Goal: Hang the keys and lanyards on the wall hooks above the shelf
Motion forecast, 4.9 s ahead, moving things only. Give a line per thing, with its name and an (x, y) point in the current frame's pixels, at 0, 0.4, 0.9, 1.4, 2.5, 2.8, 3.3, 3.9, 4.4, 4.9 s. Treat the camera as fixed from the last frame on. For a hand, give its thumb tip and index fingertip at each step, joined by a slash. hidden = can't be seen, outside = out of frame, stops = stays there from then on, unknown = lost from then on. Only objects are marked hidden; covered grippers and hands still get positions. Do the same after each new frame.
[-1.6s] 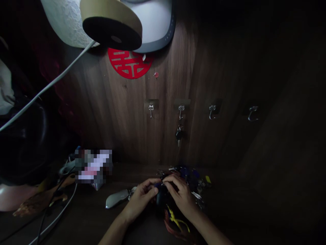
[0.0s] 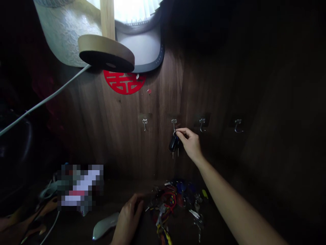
silver fob keychain: (105, 225) (105, 225) (105, 225) (105, 225) (119, 219) (137, 216) (161, 220) (161, 220) (167, 206) (175, 160)
left hand: (142, 202)/(146, 199) (143, 202)/(147, 200) (135, 197)/(139, 192) (121, 191)/(124, 186) (124, 205)/(126, 210) (139, 195)/(139, 198) (162, 198)/(159, 202) (136, 199)/(140, 197) (130, 199)/(133, 199) (130, 199)/(133, 199)
right hand: (177, 132)/(175, 132) (178, 146)/(176, 143) (176, 176)/(173, 173) (170, 201)/(164, 202) (169, 204)/(163, 207) (167, 201)/(161, 203) (167, 200)/(165, 206) (169, 196)/(168, 203) (173, 187)/(171, 193) (182, 142)/(179, 145)

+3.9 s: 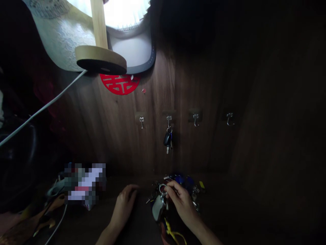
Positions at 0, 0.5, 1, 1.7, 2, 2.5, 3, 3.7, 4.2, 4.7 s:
silver fob keychain: (159, 207) (164, 195) (170, 153) (171, 146) (173, 146) (174, 145) (171, 146) stops
left hand: (137, 191)/(140, 190) (131, 192)/(134, 192) (132, 193)/(135, 192) (131, 193)/(135, 193) (132, 193)/(135, 192) (131, 193)/(134, 192) (131, 193)/(135, 192) (131, 193)/(135, 192) (132, 194)/(135, 193) (147, 208)/(156, 199)
right hand: (166, 186)/(166, 193) (169, 178)/(168, 183) (176, 137)/(174, 140) (171, 126)/(171, 130) (175, 133)/(174, 133) (171, 147)/(175, 142) (175, 145)/(174, 144) (179, 160)/(181, 155) (180, 181)/(179, 177) (178, 192)/(170, 188)

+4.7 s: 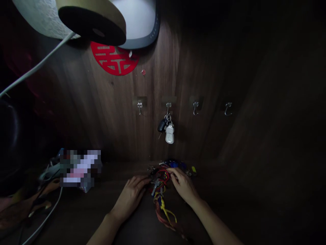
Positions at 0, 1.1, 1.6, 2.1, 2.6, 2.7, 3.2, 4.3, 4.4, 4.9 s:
small key on black strap: hidden (131, 185) (128, 173) (121, 176) (124, 156) (127, 143) (139, 116) (140, 120) (140, 121) (141, 125)
key bunch with red and yellow cords: (157, 184) (157, 184) (142, 186) (161, 184) (163, 181) stops
left hand: (144, 190)/(152, 181) (127, 177)/(128, 177) (129, 175)/(126, 176) (121, 169)/(120, 169) (126, 152)/(123, 152) (130, 143)/(128, 142) (142, 114)/(137, 117) (143, 121)/(139, 123) (143, 126)/(139, 127) (145, 157)/(146, 156)
right hand: (173, 175)/(166, 172) (167, 179)/(160, 178) (148, 200)/(141, 190) (163, 177)/(162, 181) (165, 175)/(164, 179) stops

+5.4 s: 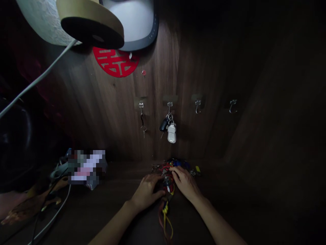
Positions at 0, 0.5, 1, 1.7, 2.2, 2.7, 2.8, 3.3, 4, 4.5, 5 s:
yellow loop keychain with blue tag: (167, 218) (163, 216) (143, 192) (139, 192) (139, 194) (144, 175) (144, 176) (140, 181) (135, 178) (137, 176) (137, 176)
reddish-brown lanyard strap: (162, 223) (160, 229) (140, 211) (133, 210) hidden hidden hidden hidden (124, 200) stops
key bunch with red and yellow cords: (168, 180) (168, 180) (168, 180) (160, 182) (163, 173) stops
left hand: (163, 193)/(166, 180) (165, 210)/(169, 199) (146, 188)/(145, 179) (141, 180)/(140, 185) (135, 171)/(136, 177) (136, 178)/(139, 169) (139, 179)/(143, 168) (140, 179)/(140, 183) (132, 171)/(131, 177) (131, 171)/(132, 173) (132, 171)/(132, 174)
right hand: (174, 172)/(168, 172) (175, 172)/(169, 172) (176, 172)/(171, 172) (164, 179)/(159, 182) (148, 188)/(143, 186) (149, 176)/(149, 179) (149, 175)/(149, 179) (147, 179)/(145, 180) (141, 186)/(142, 179) (146, 179)/(143, 175) (147, 183)/(145, 178)

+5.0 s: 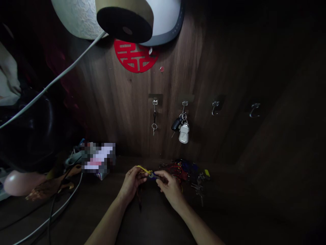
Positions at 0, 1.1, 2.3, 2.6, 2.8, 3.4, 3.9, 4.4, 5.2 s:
yellow loop keychain with blue tag: (146, 172) (149, 160) (153, 121) stops
key bunch with red and yellow cords: (175, 174) (175, 174) (175, 174) (175, 174) (175, 174) (175, 174) (176, 182) (169, 189) (160, 201)
left hand: (142, 167)/(142, 169) (153, 150)/(153, 153) (155, 115)/(153, 117) (150, 131)/(150, 129) (148, 146)/(149, 144) (143, 172)/(148, 173) (169, 204)/(174, 188) (160, 196)/(162, 199) (149, 183)/(157, 179)
right hand: (156, 180)/(154, 175) (160, 176)/(158, 180) (162, 178)/(158, 182) (162, 178)/(158, 181) (162, 177)/(159, 179) (169, 170)/(167, 173) (176, 166)/(173, 167) (179, 169)/(174, 168) (160, 187)/(155, 187)

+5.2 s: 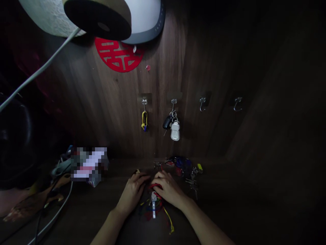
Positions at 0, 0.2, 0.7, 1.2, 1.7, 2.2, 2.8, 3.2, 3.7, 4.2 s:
silver key on thin red string: hidden hidden (150, 197) (150, 197) (152, 199) (147, 181) (147, 177) (152, 173) (150, 174) (140, 166)
left hand: (143, 184)/(151, 179) (144, 184)/(149, 182) (145, 185)/(148, 185) (148, 188)/(155, 183) (150, 189)/(151, 191) (144, 175)/(142, 181) (141, 171)/(146, 179) (151, 188)/(147, 172) (139, 172)/(139, 177) (143, 150)/(146, 149)
right hand: (155, 186)/(150, 188) (154, 186)/(150, 187) (157, 182)/(153, 182) (158, 180)/(154, 181) (158, 181)/(153, 181) (151, 179)/(149, 178) (151, 179)/(147, 179) (153, 173)/(152, 169) (155, 173)/(152, 171) (158, 171)/(155, 171)

